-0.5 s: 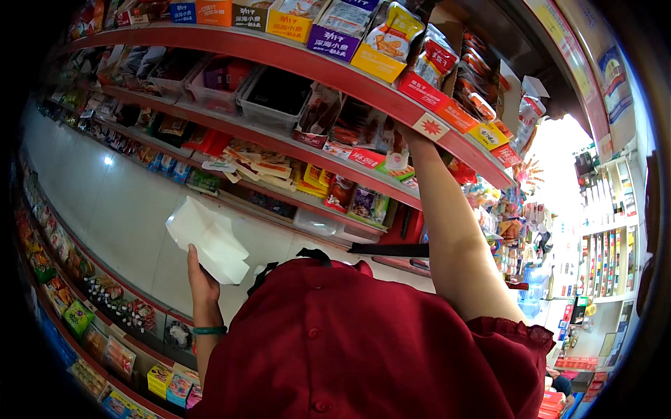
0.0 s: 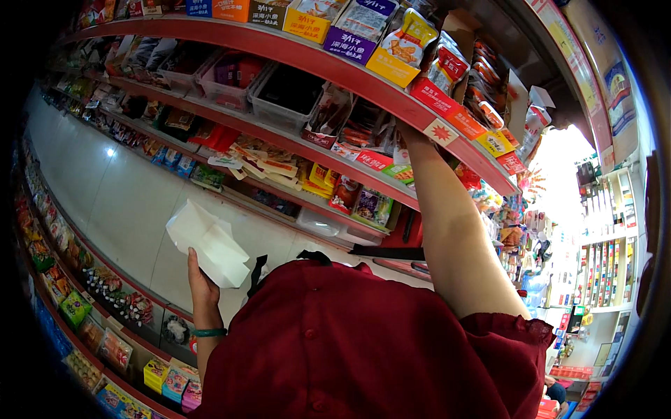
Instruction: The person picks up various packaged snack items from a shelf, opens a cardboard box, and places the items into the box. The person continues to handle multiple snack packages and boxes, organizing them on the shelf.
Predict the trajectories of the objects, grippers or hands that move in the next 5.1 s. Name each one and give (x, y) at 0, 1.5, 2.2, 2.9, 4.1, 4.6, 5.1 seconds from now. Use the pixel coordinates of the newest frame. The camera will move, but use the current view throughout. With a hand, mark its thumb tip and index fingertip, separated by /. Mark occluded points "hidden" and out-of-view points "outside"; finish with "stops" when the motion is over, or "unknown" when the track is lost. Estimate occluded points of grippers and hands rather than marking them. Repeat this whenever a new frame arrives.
white cardboard box: (208, 244) (215, 231) (215, 231) hidden (212, 239) (211, 244) (214, 245)
small clear packet of reddish snack: hidden (355, 250) (345, 245) (396, 138) hidden hidden hidden
left hand: (189, 249)/(201, 238) (196, 234)/(211, 225) (196, 233)/(211, 225) unknown
right hand: (398, 107)/(409, 96) (359, 207)/(363, 206) (349, 249)/(341, 249) (402, 119)/(413, 110) (393, 141)/(398, 119) (386, 161)/(393, 131) (389, 146)/(398, 115)

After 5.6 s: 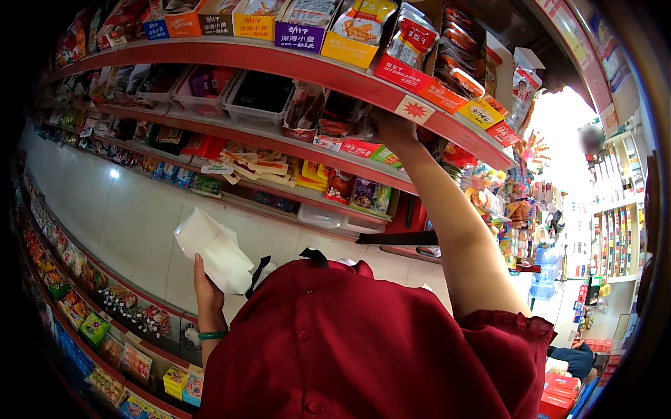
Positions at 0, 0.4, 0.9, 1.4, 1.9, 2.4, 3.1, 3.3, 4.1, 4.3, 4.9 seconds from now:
white cardboard box: (214, 250) (214, 250) (214, 252) (214, 253) (215, 255) (217, 253) (212, 264) stops
right hand: (383, 120)/(377, 101) (383, 112)/(385, 93) (364, 129)/(373, 107) (357, 137)/(366, 103) (365, 124)/(367, 97) (364, 122)/(362, 96) (358, 90)/(378, 79) (360, 89)/(378, 77) (384, 101)/(389, 94) (382, 99)/(388, 88) (372, 99)/(378, 86)

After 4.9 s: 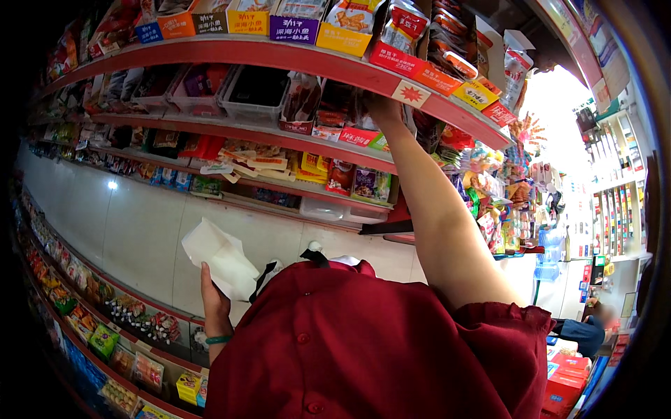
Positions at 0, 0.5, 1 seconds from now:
right hand: (367, 89)/(372, 75) (369, 109)/(375, 96) (359, 121)/(369, 113)

